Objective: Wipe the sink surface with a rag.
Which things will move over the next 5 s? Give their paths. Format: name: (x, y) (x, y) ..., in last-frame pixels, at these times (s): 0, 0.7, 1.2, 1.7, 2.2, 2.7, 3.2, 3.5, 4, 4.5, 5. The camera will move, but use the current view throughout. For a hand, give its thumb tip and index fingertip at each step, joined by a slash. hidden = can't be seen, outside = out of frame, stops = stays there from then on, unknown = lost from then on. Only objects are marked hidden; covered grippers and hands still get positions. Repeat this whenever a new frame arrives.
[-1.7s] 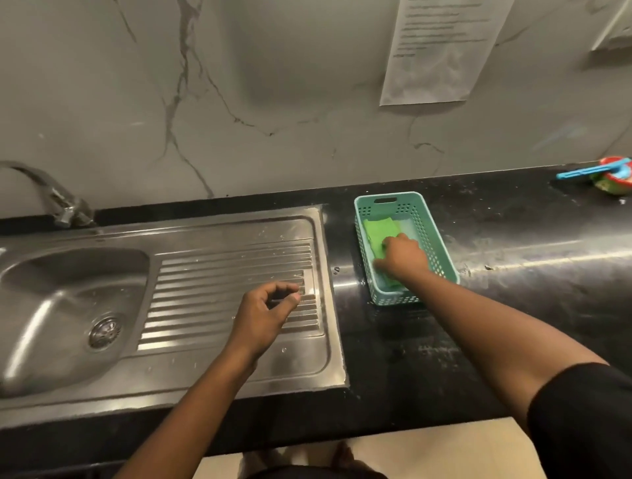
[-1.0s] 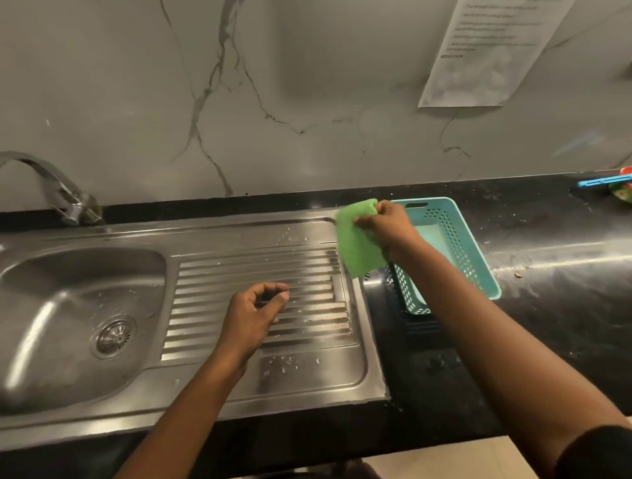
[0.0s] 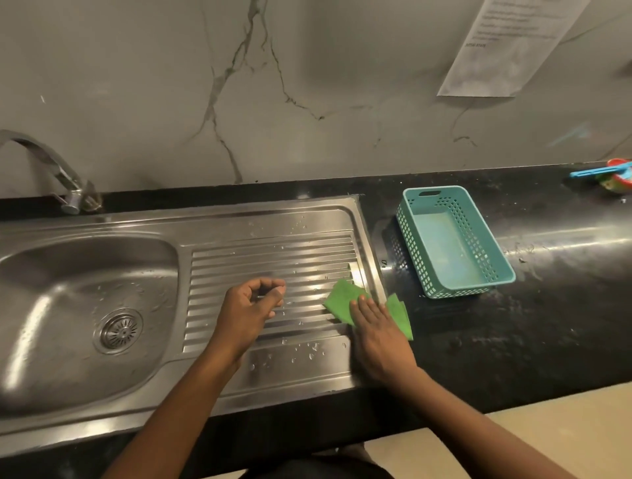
green rag: (367, 309) (337, 230) (357, 280) (364, 316) (255, 345) (359, 329) (200, 373) (272, 361) (242, 359) (307, 340) (241, 337)
left hand: (280, 287)/(283, 282) (269, 298)/(274, 293) (264, 300)/(269, 295) (248, 308)/(254, 302) (226, 323)/(231, 316) (209, 337)/(215, 331) (182, 329)/(187, 325) (179, 322)/(185, 319) (168, 328)/(177, 322) (164, 319)/(174, 313) (177, 314)/(185, 309)
right hand: (355, 323)/(355, 296) (354, 241)/(344, 228) (366, 303)/(358, 282) (348, 327)/(353, 303) (230, 374)/(222, 338) (347, 340)/(352, 321) (153, 408)/(155, 368) (260, 384)/(257, 353) (215, 384)/(224, 350) (294, 355)/(300, 326) (214, 355)/(228, 323)

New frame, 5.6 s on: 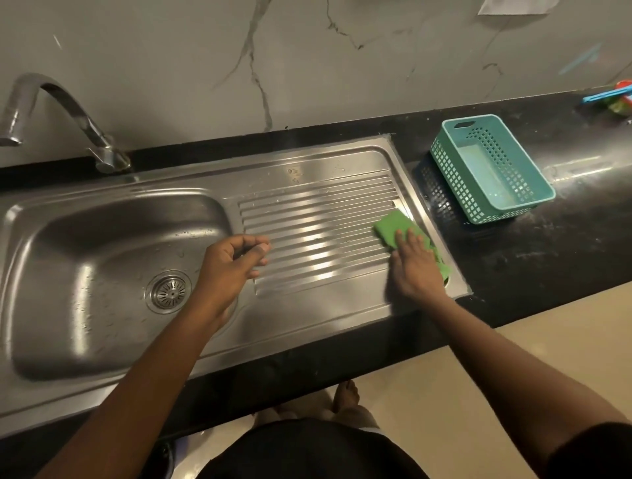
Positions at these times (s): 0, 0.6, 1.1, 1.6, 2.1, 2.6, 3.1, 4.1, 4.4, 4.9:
green rag: (410, 242) (279, 260) (397, 230) (283, 258) (357, 237) (342, 225) (322, 224) (280, 233) (375, 195) (258, 218)
left hand: (262, 246)/(267, 241) (246, 241)/(252, 235) (239, 244)/(245, 240) (238, 243)/(243, 237) (232, 239)/(239, 234) (238, 225)/(243, 221) (237, 222)/(242, 218) (235, 221)/(239, 216) (232, 225)/(236, 222) (222, 216)/(227, 211)
right hand: (396, 250)/(402, 229) (252, 285)/(246, 255) (382, 238)/(385, 218) (259, 274)/(263, 252) (346, 253)/(347, 230) (322, 230)/(333, 211) (314, 242)/(310, 220) (269, 259)/(266, 233) (361, 208)/(367, 189) (230, 239)/(249, 216)

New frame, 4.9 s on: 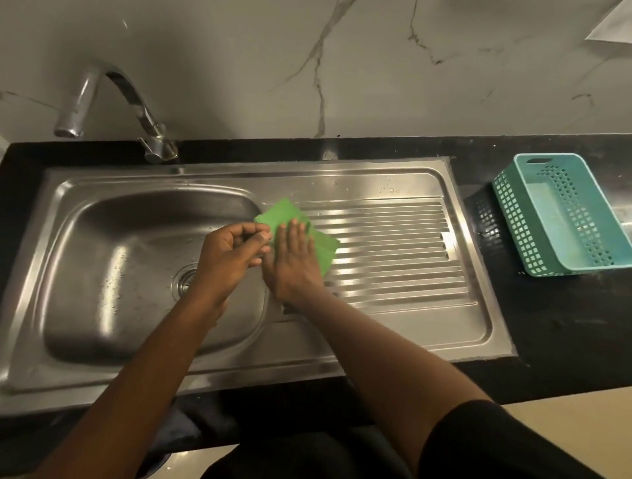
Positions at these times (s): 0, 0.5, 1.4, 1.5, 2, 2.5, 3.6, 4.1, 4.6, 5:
green rag: (296, 232) (376, 221) (277, 228) (283, 234) (408, 220) (366, 213) (430, 186) (292, 193) (377, 213) (362, 224)
left hand: (263, 234)/(269, 228) (266, 238)/(269, 233) (263, 228)/(265, 222) (259, 227)/(263, 223) (265, 231)/(270, 226) (255, 238)/(259, 233) (274, 231)/(279, 226) (265, 240)/(270, 234) (247, 247)/(251, 242) (222, 261)/(229, 255)
right hand: (265, 252)/(287, 228) (358, 242)/(365, 216) (234, 261)/(246, 225) (237, 265)/(247, 229) (385, 238)/(402, 217) (315, 214)/(357, 201) (396, 184)/(428, 181) (254, 219)/(280, 189) (359, 237)/(365, 209) (313, 227)/(351, 212)

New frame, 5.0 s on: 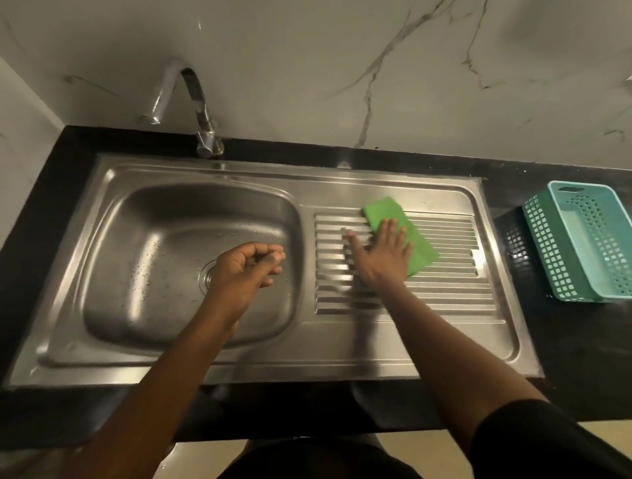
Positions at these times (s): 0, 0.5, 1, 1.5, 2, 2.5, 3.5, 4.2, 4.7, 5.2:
green rag: (399, 233) (356, 235) (381, 257) (328, 325) (336, 345) (199, 350) (382, 186) (249, 170) (138, 166) (275, 186)
left hand: (275, 255)/(279, 250) (255, 276)/(261, 271) (273, 288)/(278, 282) (280, 311)/(285, 303) (256, 300)/(262, 294) (211, 265)/(216, 260) (212, 260)/(219, 256) (143, 256)/(151, 250) (95, 252)/(102, 247) (110, 252)/(116, 246)
right hand: (352, 232)/(387, 221) (328, 259)/(344, 231) (337, 276)/(367, 248) (316, 367)/(312, 324) (332, 376)/(314, 360) (205, 376)/(187, 358) (359, 202)/(374, 197) (238, 199)/(241, 175) (157, 193)/(139, 176) (280, 208)/(273, 181)

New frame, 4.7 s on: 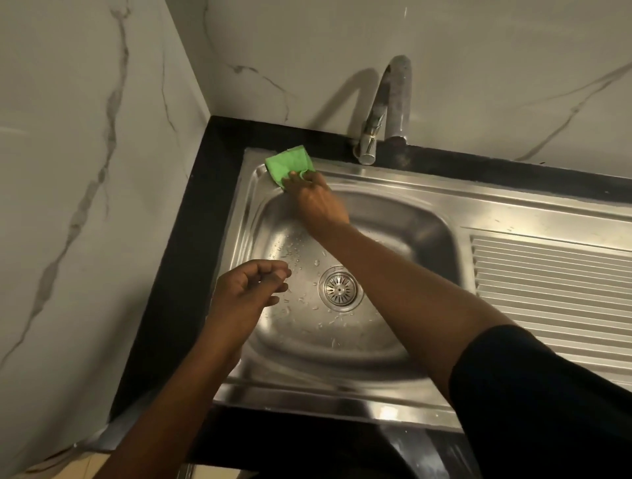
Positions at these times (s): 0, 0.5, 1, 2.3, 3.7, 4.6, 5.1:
green rag: (290, 168) (433, 201) (333, 173) (433, 203) (214, 312) (415, 400) (469, 404)
left hand: (279, 272)/(286, 266) (297, 274)/(303, 268) (272, 284)/(278, 278) (280, 279)/(287, 271) (186, 286)/(194, 276) (224, 284)/(233, 273) (244, 292)/(254, 285)
right hand: (306, 199)/(288, 179) (437, 228)/(429, 196) (334, 207)/(322, 189) (437, 192)/(447, 179) (234, 335)/(200, 305) (434, 411)/(405, 407) (461, 432)/(437, 398)

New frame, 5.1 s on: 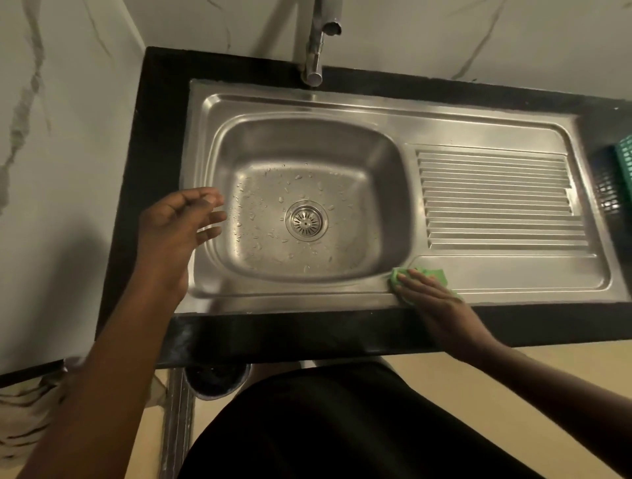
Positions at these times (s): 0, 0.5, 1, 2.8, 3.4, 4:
green rag: (421, 282) (220, 301) (391, 291) (379, 154) (345, 275) (222, 203)
left hand: (209, 199)/(217, 192) (229, 194)/(233, 187) (239, 191)/(242, 186) (248, 218)/(253, 213) (218, 200)/(224, 195) (186, 202)/(193, 199)
right hand: (416, 307)/(395, 282) (208, 356)/(178, 327) (402, 308)/(376, 291) (373, 179)/(370, 177) (298, 258)/(311, 265) (238, 164)/(208, 183)

